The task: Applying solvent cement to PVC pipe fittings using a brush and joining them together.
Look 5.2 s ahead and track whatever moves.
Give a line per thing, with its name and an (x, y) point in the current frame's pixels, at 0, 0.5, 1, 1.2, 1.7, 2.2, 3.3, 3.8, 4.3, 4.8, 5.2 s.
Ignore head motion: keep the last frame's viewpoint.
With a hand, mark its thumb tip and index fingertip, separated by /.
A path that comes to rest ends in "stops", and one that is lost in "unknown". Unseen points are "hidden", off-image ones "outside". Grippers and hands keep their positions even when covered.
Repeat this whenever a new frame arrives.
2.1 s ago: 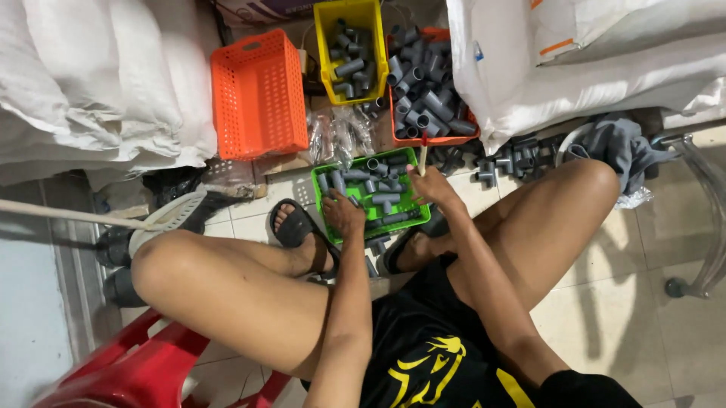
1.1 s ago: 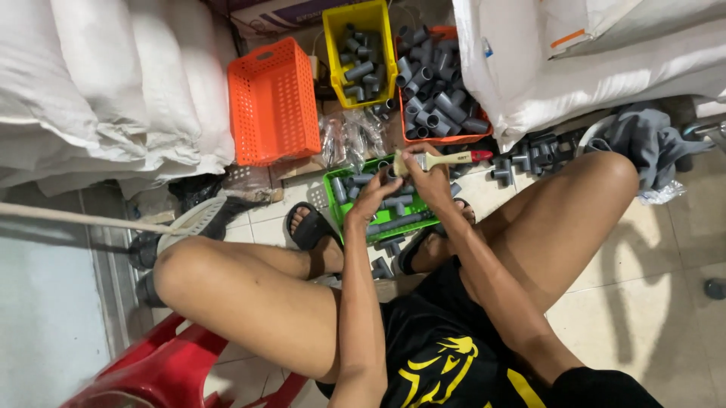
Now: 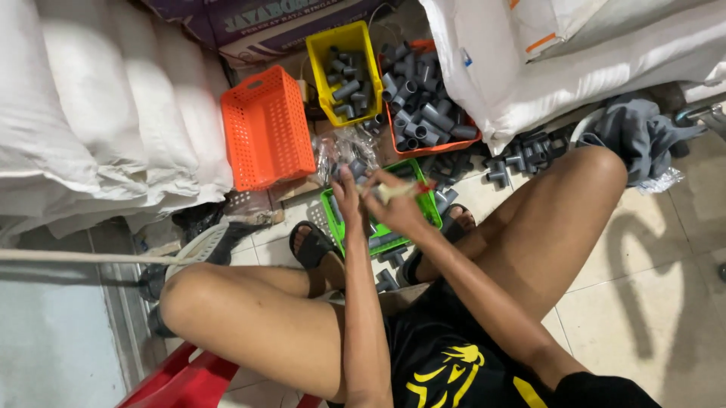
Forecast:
cream paintbrush with red tip: (403, 190) (406, 166) (387, 193) (386, 183) (399, 188) (400, 178) (386, 198) (386, 190) (389, 208) (386, 203) (375, 203)
gray PVC tee fitting: (356, 176) (358, 181) (352, 185) (353, 182) (336, 182) (355, 188) (345, 182) (356, 194) (340, 189) (340, 186) (337, 182)
left hand: (352, 166)/(347, 164) (336, 169)/(361, 177) (328, 175)/(340, 177) (337, 174)/(358, 190) (310, 174)/(346, 171) (333, 170)/(364, 177) (328, 169)/(336, 154) (341, 166)/(350, 172) (317, 163)/(335, 171) (357, 163)/(351, 171) (307, 166)/(339, 165)
right hand: (365, 195)/(364, 190) (370, 168)/(366, 164) (364, 207)/(355, 194) (365, 203)/(361, 190) (363, 193)/(366, 181) (361, 172)/(363, 162) (349, 185)/(355, 180) (356, 189)/(356, 182) (355, 203)/(357, 197) (353, 210)/(357, 202) (351, 218)/(351, 213)

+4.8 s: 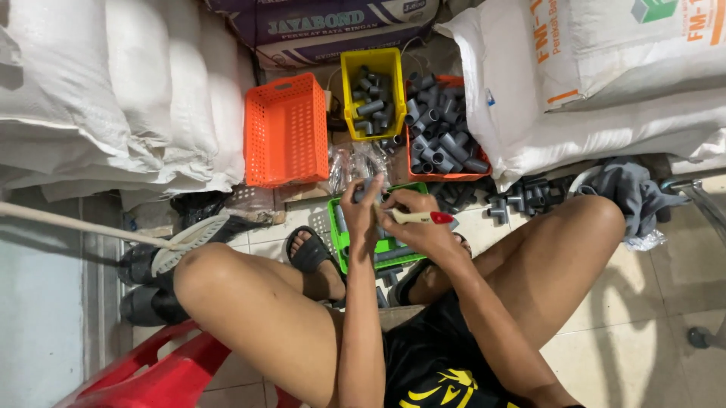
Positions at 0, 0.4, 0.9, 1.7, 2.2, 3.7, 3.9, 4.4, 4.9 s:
cream paintbrush with red tip: (413, 216) (403, 215) (405, 213) (434, 210) (427, 215) (409, 224) (411, 222) (430, 215) (419, 215)
gray PVC tee fitting: (364, 195) (365, 190) (359, 195) (377, 193) (365, 189) (374, 182) (380, 185) stops
left hand: (385, 175)/(377, 182) (340, 170)/(369, 174) (352, 161)/(371, 163) (364, 168)/(381, 170) (341, 165)/(360, 173) (359, 167)/(385, 172) (357, 176)/(388, 179) (346, 162)/(376, 173) (356, 175)/(392, 177)
right hand: (380, 219)/(385, 211) (378, 226)/(379, 221) (379, 210)/(379, 204) (395, 193)/(396, 190) (390, 201)/(396, 204) (372, 204)/(374, 198) (374, 207)/(375, 204) (391, 205)/(393, 200) (384, 204)/(385, 200)

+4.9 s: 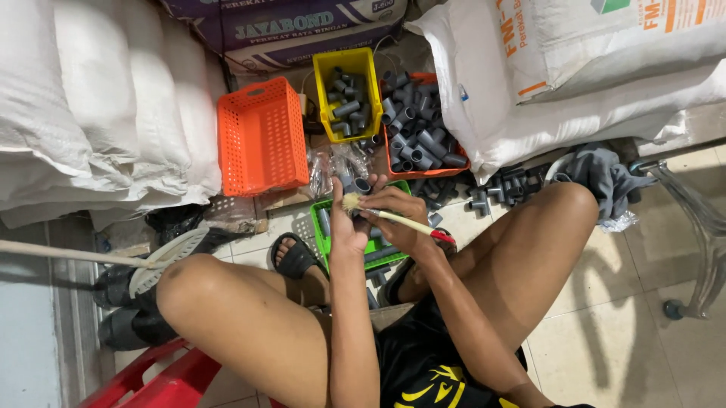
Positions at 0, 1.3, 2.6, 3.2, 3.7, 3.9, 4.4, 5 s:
cream paintbrush with red tip: (397, 219) (428, 212) (405, 192) (401, 182) (419, 195) (405, 179) (413, 209) (391, 216)
gray PVC tee fitting: (357, 190) (381, 187) (353, 199) (359, 197) (361, 205) (366, 208) (352, 203) (338, 194)
left hand: (332, 181)/(368, 180) (380, 169)/(384, 194) (324, 198)/(347, 185) (332, 178)/(369, 197) (351, 187)/(357, 229) (370, 202)/(365, 240) (335, 171)/(365, 189) (344, 172)/(348, 188)
right hand: (361, 209)/(361, 206) (386, 203)/(387, 199) (368, 191)/(371, 189) (359, 179)/(359, 175) (375, 207)/(378, 203) (382, 214)/(380, 210) (372, 188)/(374, 185) (355, 204)/(361, 203)

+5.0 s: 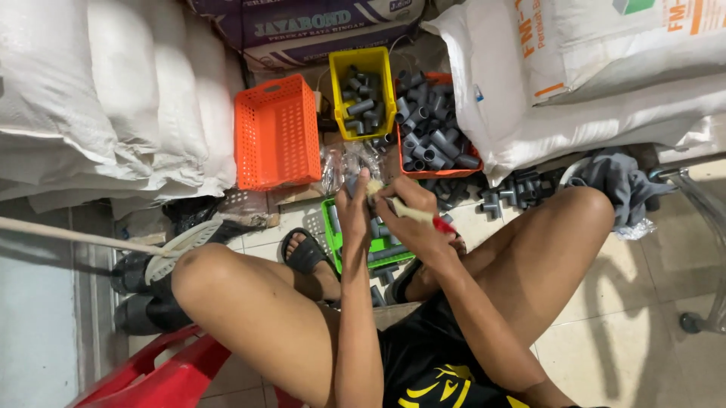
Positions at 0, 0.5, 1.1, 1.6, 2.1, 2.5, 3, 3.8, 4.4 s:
cream paintbrush with red tip: (411, 212) (437, 197) (411, 199) (436, 179) (416, 214) (415, 213) (425, 203) (433, 202) (440, 188)
gray PVC tee fitting: (358, 187) (358, 184) (364, 190) (364, 185) (359, 177) (367, 179) (376, 180) (368, 180) (364, 171)
left hand: (366, 166)/(369, 182) (369, 172)/(367, 182) (357, 161)/(370, 180) (369, 170)/(376, 176) (349, 178)/(353, 172) (344, 182)/(360, 162) (375, 177)/(376, 174) (351, 169)/(361, 164) (340, 172)/(352, 162)
right hand: (375, 198)/(381, 197) (380, 195)/(387, 187) (380, 189)/(380, 183) (396, 181)/(399, 177) (373, 203)/(376, 196) (388, 188)/(391, 181) (400, 181)/(402, 176) (381, 183)/(388, 179) (401, 174)/(404, 170)

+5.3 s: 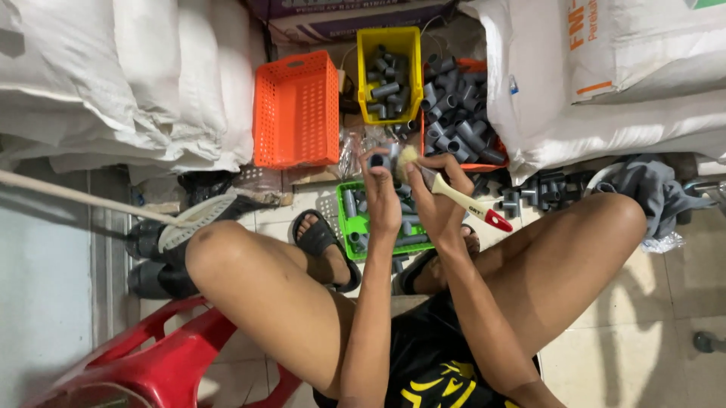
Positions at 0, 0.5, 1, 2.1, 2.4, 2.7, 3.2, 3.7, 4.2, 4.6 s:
cream paintbrush with red tip: (456, 195) (450, 188) (443, 200) (456, 198) (450, 208) (457, 221) (424, 231) (463, 194) (445, 214) (449, 206)
gray PVC tee fitting: (387, 160) (378, 168) (379, 167) (381, 179) (374, 176) (378, 183) (371, 177) (387, 171) (399, 153) (391, 158)
left hand: (379, 165)/(394, 147) (363, 170)/(369, 138) (372, 162)/(369, 145) (356, 164)/(379, 158) (340, 160)/(368, 152) (329, 158)/(379, 159) (341, 162)/(382, 170) (358, 161)/(376, 153) (383, 158)/(393, 146) (381, 172)/(384, 163)
right hand: (413, 164)/(416, 163) (399, 172)/(402, 170) (400, 170)/(404, 172) (406, 171)/(409, 169) (399, 201)/(402, 202) (413, 183)/(418, 185) (390, 200)/(394, 199) (407, 185)/(413, 175) (406, 171)/(408, 166) (408, 171)/(410, 166)

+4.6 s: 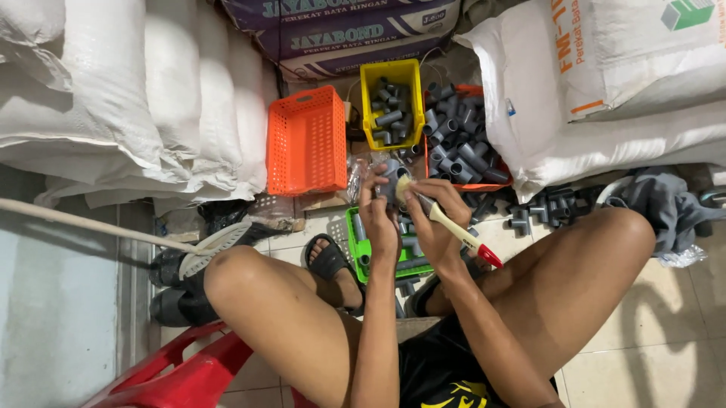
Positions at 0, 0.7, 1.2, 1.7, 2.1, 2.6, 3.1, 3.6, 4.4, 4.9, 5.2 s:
cream paintbrush with red tip: (449, 223) (452, 191) (421, 245) (428, 225) (413, 242) (405, 238) (437, 207) (409, 238) stops
gray PVC tee fitting: (392, 179) (398, 194) (387, 190) (388, 194) (389, 190) (386, 194) (384, 190) (371, 200) stops
left hand: (384, 193)/(386, 184) (395, 190)/(414, 172) (385, 187)/(384, 177) (366, 190)/(374, 192) (360, 190)/(378, 188) (361, 193)/(379, 178) (367, 185)/(374, 177) (344, 190)/(357, 193) (371, 186)/(376, 203) (377, 188)/(375, 201) (380, 185)/(379, 198)
right hand: (408, 192)/(410, 186) (402, 212)/(404, 203) (398, 213)/(392, 210) (391, 211)/(389, 209) (387, 211)/(384, 208) (381, 223)/(377, 213) (409, 193)/(412, 188) (426, 242)/(430, 229) (396, 215)/(405, 200) (389, 211)/(399, 199) (393, 213)/(391, 199)

